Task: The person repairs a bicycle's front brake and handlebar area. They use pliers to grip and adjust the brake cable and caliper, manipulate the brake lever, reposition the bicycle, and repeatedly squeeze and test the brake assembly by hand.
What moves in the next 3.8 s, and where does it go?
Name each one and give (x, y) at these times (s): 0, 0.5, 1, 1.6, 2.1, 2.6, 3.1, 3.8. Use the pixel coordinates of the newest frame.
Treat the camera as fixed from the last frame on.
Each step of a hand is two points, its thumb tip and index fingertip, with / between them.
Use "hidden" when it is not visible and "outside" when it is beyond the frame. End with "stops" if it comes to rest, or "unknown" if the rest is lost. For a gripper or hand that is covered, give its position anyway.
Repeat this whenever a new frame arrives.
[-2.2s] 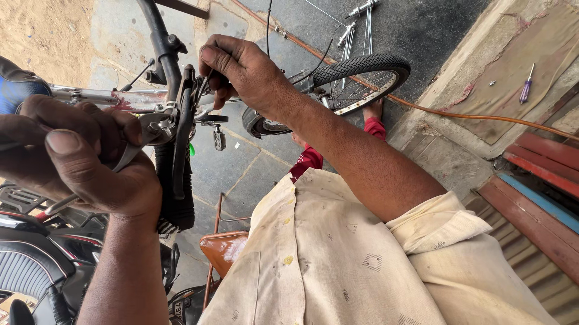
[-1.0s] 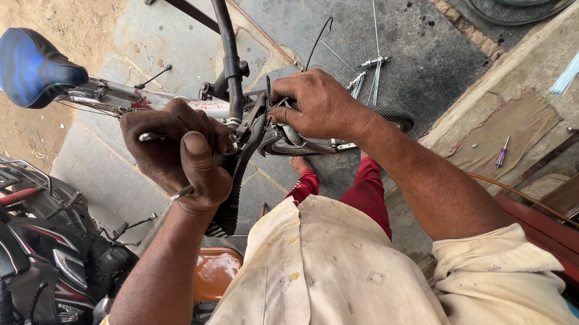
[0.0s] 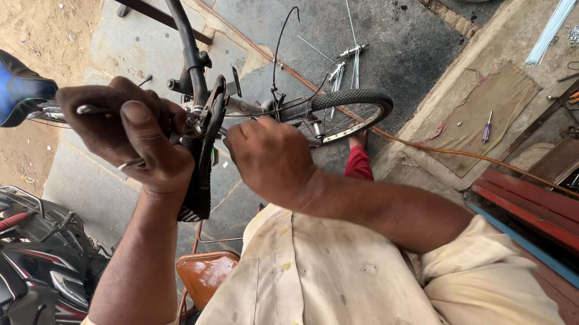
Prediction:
metal pliers: (184, 133) (183, 128) (187, 130) (187, 168) (273, 182) (299, 166) (367, 117) (245, 36)
small open-ended wrench: (223, 134) (220, 133) (224, 144) hidden hidden hidden (226, 179) hidden
left hand: (136, 111)/(121, 107) (140, 106)/(130, 105) (155, 102)/(138, 100) (206, 145)/(165, 124) (295, 168)/(284, 144) (268, 172)/(291, 170) (235, 177)/(195, 157) (259, 155)/(234, 135)
right hand: (233, 141)/(244, 141) (222, 148)/(228, 160) (222, 157)/(223, 150) (232, 177)/(235, 186) (293, 177)/(295, 174) (316, 134)/(299, 156) (347, 115)/(337, 101) (276, 44)/(242, 33)

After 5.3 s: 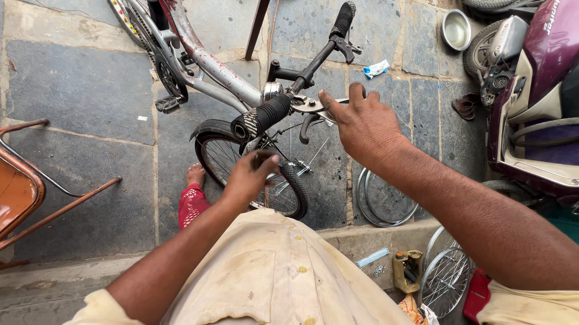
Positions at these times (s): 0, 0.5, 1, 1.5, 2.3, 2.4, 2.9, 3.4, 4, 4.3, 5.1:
metal pliers: (321, 106) (326, 112) (323, 112) (334, 106) (337, 180) (333, 177) (341, 135) (319, 97) (318, 98) (314, 100) (308, 101)
left hand: (278, 156)/(277, 153) (299, 108)/(303, 108) (295, 116)/(299, 119) (277, 147)/(280, 147) (308, 155)/(293, 123) (328, 161)/(318, 136) (265, 133)/(278, 139) (287, 126)/(300, 119) (291, 126)/(301, 111) (290, 125)/(301, 111) (300, 108)/(297, 109)
right hand: (349, 121)/(325, 91) (347, 123)/(328, 95) (343, 123)/(337, 107) (344, 120)/(350, 118) (334, 193)/(329, 183) (333, 193)/(328, 181) (349, 155)/(341, 125) (342, 99)/(326, 72) (346, 101)/(340, 78) (345, 113)/(331, 75) (342, 109)/(322, 81)

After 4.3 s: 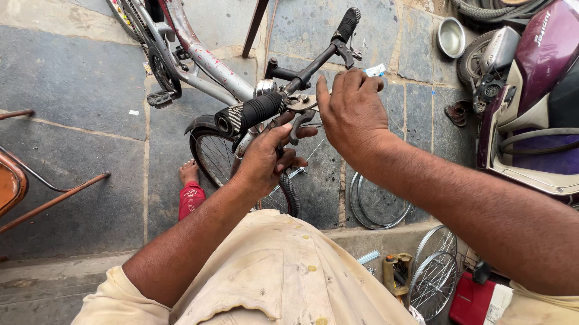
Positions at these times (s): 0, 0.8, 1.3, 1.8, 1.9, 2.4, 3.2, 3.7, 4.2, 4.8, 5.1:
small open-ended wrench: hidden hidden hidden (263, 143) (263, 150) (271, 167) (278, 147) (280, 148) (288, 163) (286, 124) (291, 110)
left hand: (285, 127)/(296, 113) (295, 110)/(292, 111) (292, 111)/(292, 116) (273, 145)/(276, 146) (275, 149)/(276, 147) (280, 165)/(277, 148) (277, 147)/(282, 143) (283, 146)/(287, 147) (291, 166)/(293, 152) (290, 132)/(298, 128) (291, 117)/(304, 124)
right hand: (340, 117)/(327, 78) (337, 113)/(318, 84) (332, 107)/(336, 92) (335, 105)/(338, 91) (335, 103)/(337, 90) (338, 101)/(340, 89) (338, 99)/(342, 88) (337, 100)/(341, 89) (336, 100)/(339, 89) (339, 97)/(344, 92) (339, 97)/(343, 93)

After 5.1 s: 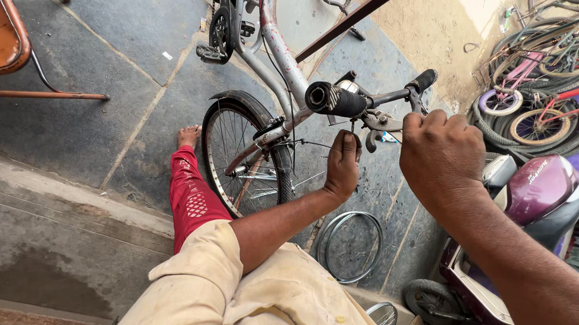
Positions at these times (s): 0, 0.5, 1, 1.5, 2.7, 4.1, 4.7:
left hand: (349, 135)/(356, 148) (358, 127)/(367, 139) (356, 130)/(372, 137) (353, 130)/(366, 147) (346, 132)/(350, 139) (345, 128)/(350, 130) (346, 128)/(347, 125)

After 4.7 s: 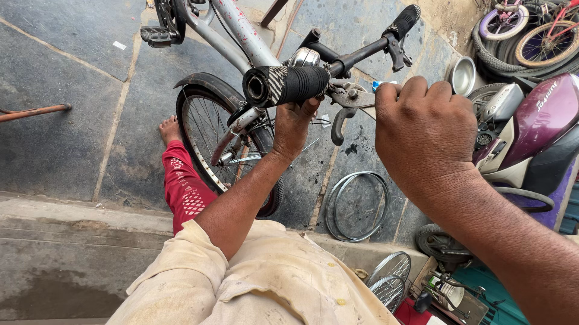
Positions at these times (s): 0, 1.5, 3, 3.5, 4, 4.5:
metal pliers: (361, 98) (362, 100) (357, 100) (353, 102) (344, 97) (337, 97)
left hand: (315, 100)/(318, 95) (320, 94)/(327, 101) (264, 88)/(270, 96) (271, 53)/(280, 60) (316, 63)/(321, 80) (327, 95)/(336, 97)
right hand: (399, 112)/(406, 104) (402, 115)/(409, 109) (394, 118)/(400, 109) (387, 122)/(397, 114) (359, 117)/(376, 115) (357, 116)/(374, 111)

